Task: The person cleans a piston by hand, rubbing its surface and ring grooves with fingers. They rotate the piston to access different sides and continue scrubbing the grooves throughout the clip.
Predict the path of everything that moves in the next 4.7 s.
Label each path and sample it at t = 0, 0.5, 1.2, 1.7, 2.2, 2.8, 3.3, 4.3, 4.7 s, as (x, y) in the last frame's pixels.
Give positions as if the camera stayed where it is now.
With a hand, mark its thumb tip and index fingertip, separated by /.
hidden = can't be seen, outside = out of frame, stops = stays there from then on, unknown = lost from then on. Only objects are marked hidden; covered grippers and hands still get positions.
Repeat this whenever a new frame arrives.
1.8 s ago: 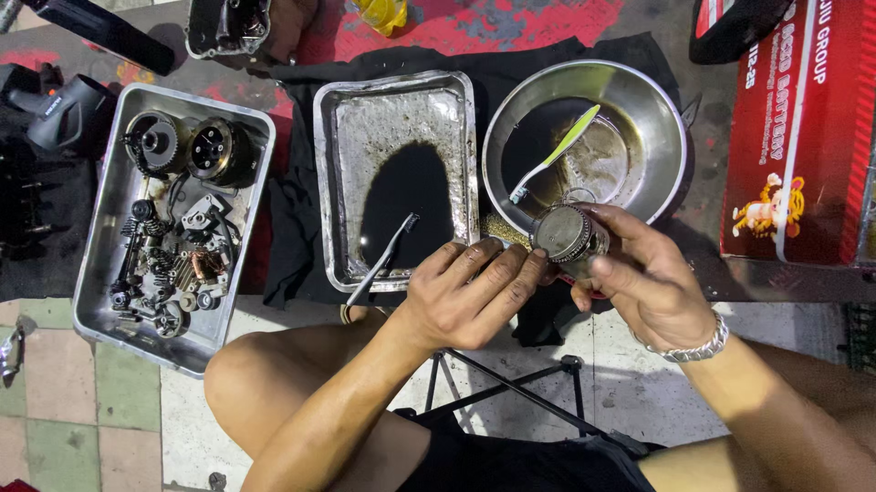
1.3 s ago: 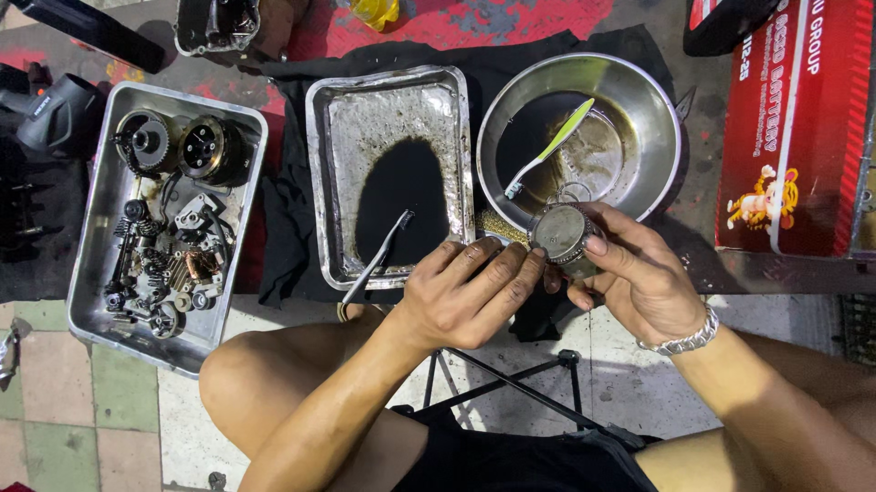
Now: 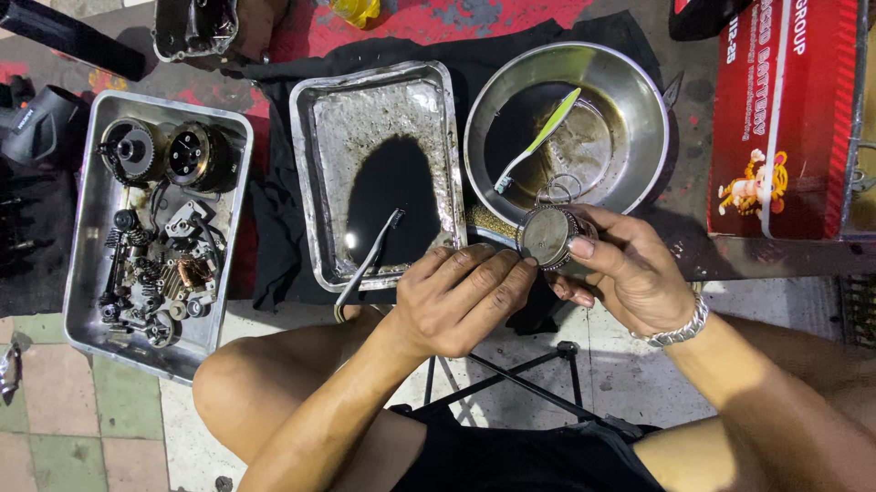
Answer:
metal engine piston: (556, 239) (550, 254) (546, 285) (545, 291) (559, 240) (557, 224) (554, 220) (545, 234) (545, 244)
left hand: (527, 280)/(528, 259) (514, 251)/(511, 226) (504, 263)/(516, 256) (504, 267)/(516, 256) (500, 249)/(498, 228) (524, 255)/(516, 238) (517, 250)/(514, 233) (528, 270)/(519, 196) (530, 287)/(528, 207)
right hand: (577, 244)/(547, 228) (561, 272)/(543, 225) (577, 315)/(538, 223) (572, 307)/(533, 252) (596, 235)/(548, 208) (588, 203)/(553, 213) (584, 200)/(551, 200) (565, 212)/(539, 225) (554, 223)/(548, 230)

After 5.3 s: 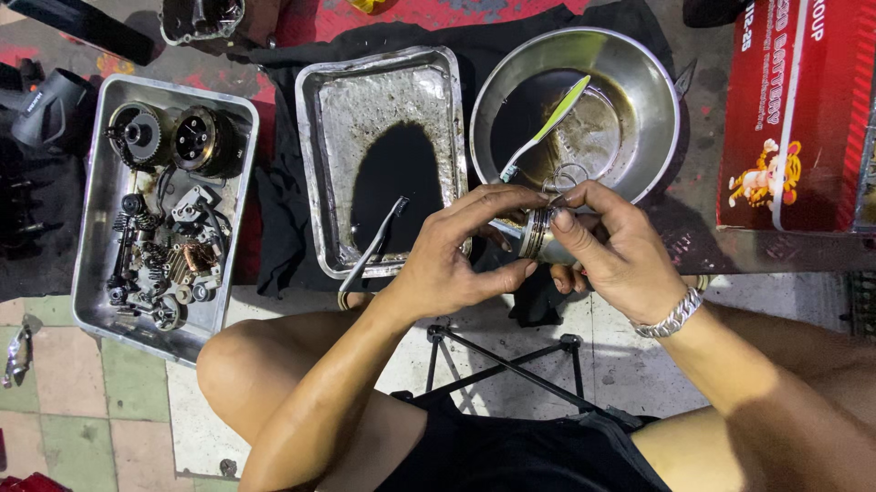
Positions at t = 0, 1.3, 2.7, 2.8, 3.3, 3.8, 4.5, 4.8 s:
left hand: (527, 272)/(537, 201) (525, 256)/(524, 191) (514, 259)/(525, 195) (514, 259)/(528, 195) (517, 265)/(527, 203) (517, 265)/(533, 205) (525, 256)/(530, 199) (524, 250)/(529, 202)
right hand: (557, 219)/(555, 224) (538, 266)/(545, 193) (542, 241)/(540, 205) (543, 244)/(541, 207) (550, 242)/(542, 211) (553, 240)/(545, 212) (545, 254)/(537, 213) (544, 260)/(544, 214)

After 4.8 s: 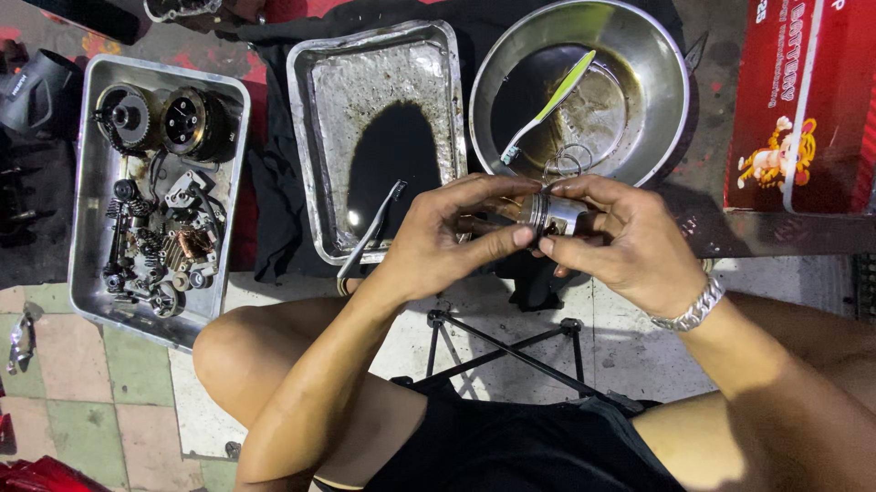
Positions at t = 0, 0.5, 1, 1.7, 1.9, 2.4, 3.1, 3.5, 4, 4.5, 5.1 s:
left hand: (526, 241)/(532, 189) (526, 235)/(527, 183) (526, 262)/(530, 174) (525, 267)/(531, 178) (526, 265)/(530, 182) (522, 260)/(529, 192) (512, 231)/(519, 197) (512, 230)/(516, 201) (519, 244)/(524, 205) (516, 251)/(519, 202) (525, 256)/(522, 189)
right hand: (548, 250)/(549, 200) (546, 251)/(544, 193) (556, 245)/(547, 193) (570, 224)/(544, 213) (567, 227)/(545, 214) (567, 232)/(544, 219) (543, 268)/(536, 191) (537, 263)/(534, 193) (542, 257)/(542, 188) (540, 258)/(540, 188) (550, 247)/(548, 189)

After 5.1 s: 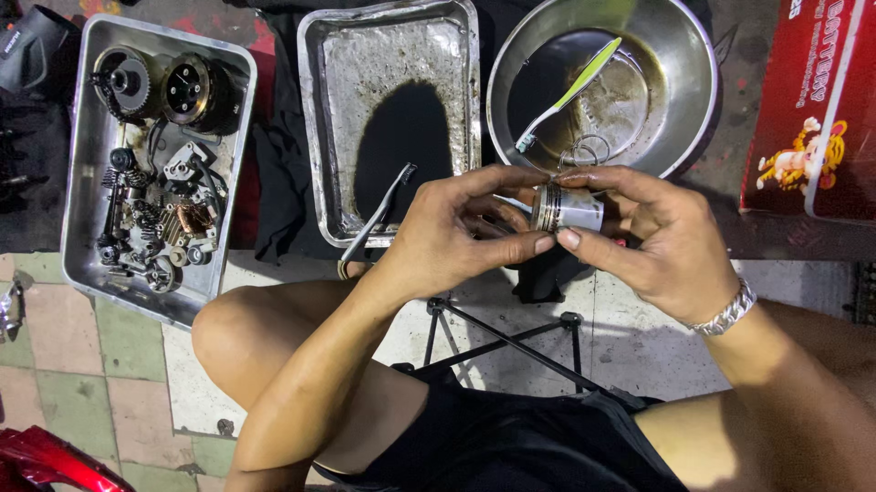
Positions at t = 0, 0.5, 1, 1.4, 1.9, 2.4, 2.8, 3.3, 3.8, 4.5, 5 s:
metal engine piston: (567, 215) (566, 213) (564, 216) (567, 216) (568, 220) (573, 228) (568, 231) (566, 235) (566, 237) (572, 239) (591, 212)
left hand: (544, 251)/(543, 180) (541, 251)/(545, 173) (542, 259)/(552, 176) (544, 256)/(558, 185) (532, 238)/(542, 173) (548, 262)/(551, 190) (546, 269)/(544, 193) (544, 270)/(549, 192) (537, 267)/(545, 196) (544, 265)/(548, 203) (553, 239)/(556, 202)
right hand: (568, 242)/(569, 181) (571, 236)/(572, 179) (570, 238)/(574, 182) (575, 236)/(580, 177) (563, 258)/(573, 186) (557, 271)/(582, 187) (552, 272)/(577, 194) (556, 275)/(578, 200) (554, 274)/(584, 211) (556, 282)/(586, 211) (625, 188)/(586, 183)

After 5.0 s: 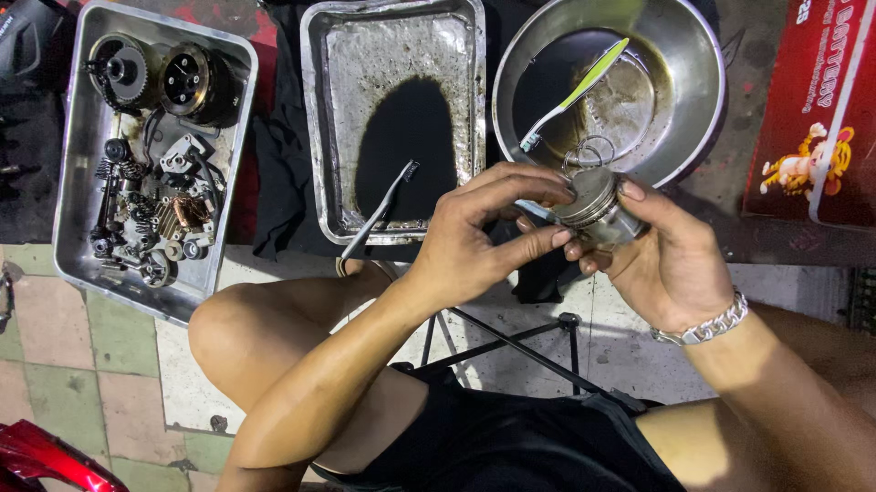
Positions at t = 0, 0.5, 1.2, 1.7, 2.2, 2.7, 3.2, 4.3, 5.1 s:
metal engine piston: (598, 210) (597, 217) (583, 210) (574, 215) (573, 216) (575, 217) (576, 217) (573, 224) (562, 225)
left hand: (561, 237)/(565, 199) (557, 243)/(562, 202) (558, 249)/(570, 167) (554, 260)/(566, 170) (554, 257)/(564, 173) (558, 260)/(566, 175) (559, 258)/(567, 176) (564, 271)/(564, 184) (565, 271)/(558, 189)
right hand: (633, 187)/(592, 181) (633, 191)/(599, 193) (607, 212)/(586, 185) (599, 237)/(584, 180) (597, 243)/(585, 183) (608, 217)/(584, 190) (608, 223)/(585, 187) (581, 254)/(578, 195) (592, 251)/(592, 189)

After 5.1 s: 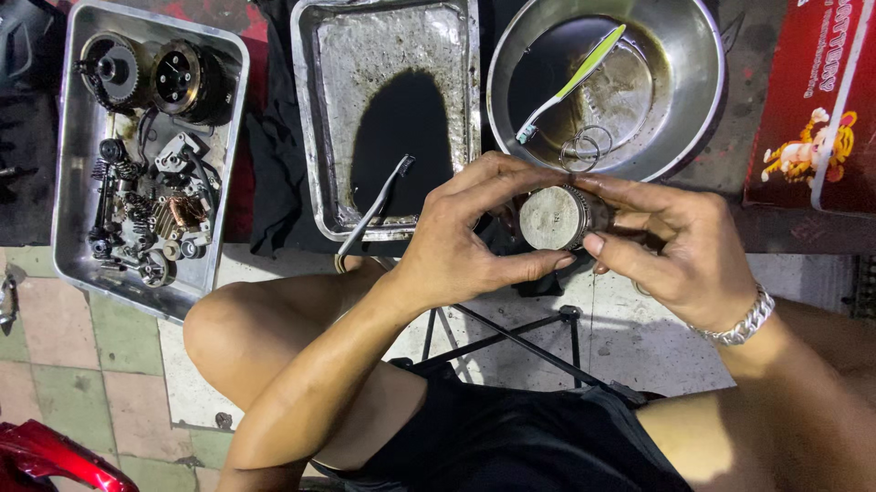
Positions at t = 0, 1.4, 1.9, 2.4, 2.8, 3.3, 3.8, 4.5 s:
metal engine piston: (561, 219) (567, 196) (562, 212) (555, 216) (549, 210) (552, 213) (561, 220) (550, 206)
left hand: (564, 266)/(556, 182) (559, 249)/(548, 162) (567, 264)/(546, 167) (574, 262)/(544, 182) (558, 252)/(552, 161) (563, 256)/(545, 176) (557, 263)/(562, 186) (553, 241)/(545, 170)
right hand: (592, 245)/(592, 181) (594, 235)/(577, 170) (613, 226)/(568, 180) (605, 222)/(557, 186) (581, 245)/(583, 174) (582, 246)/(580, 178) (591, 238)/(589, 182) (583, 237)/(588, 181)

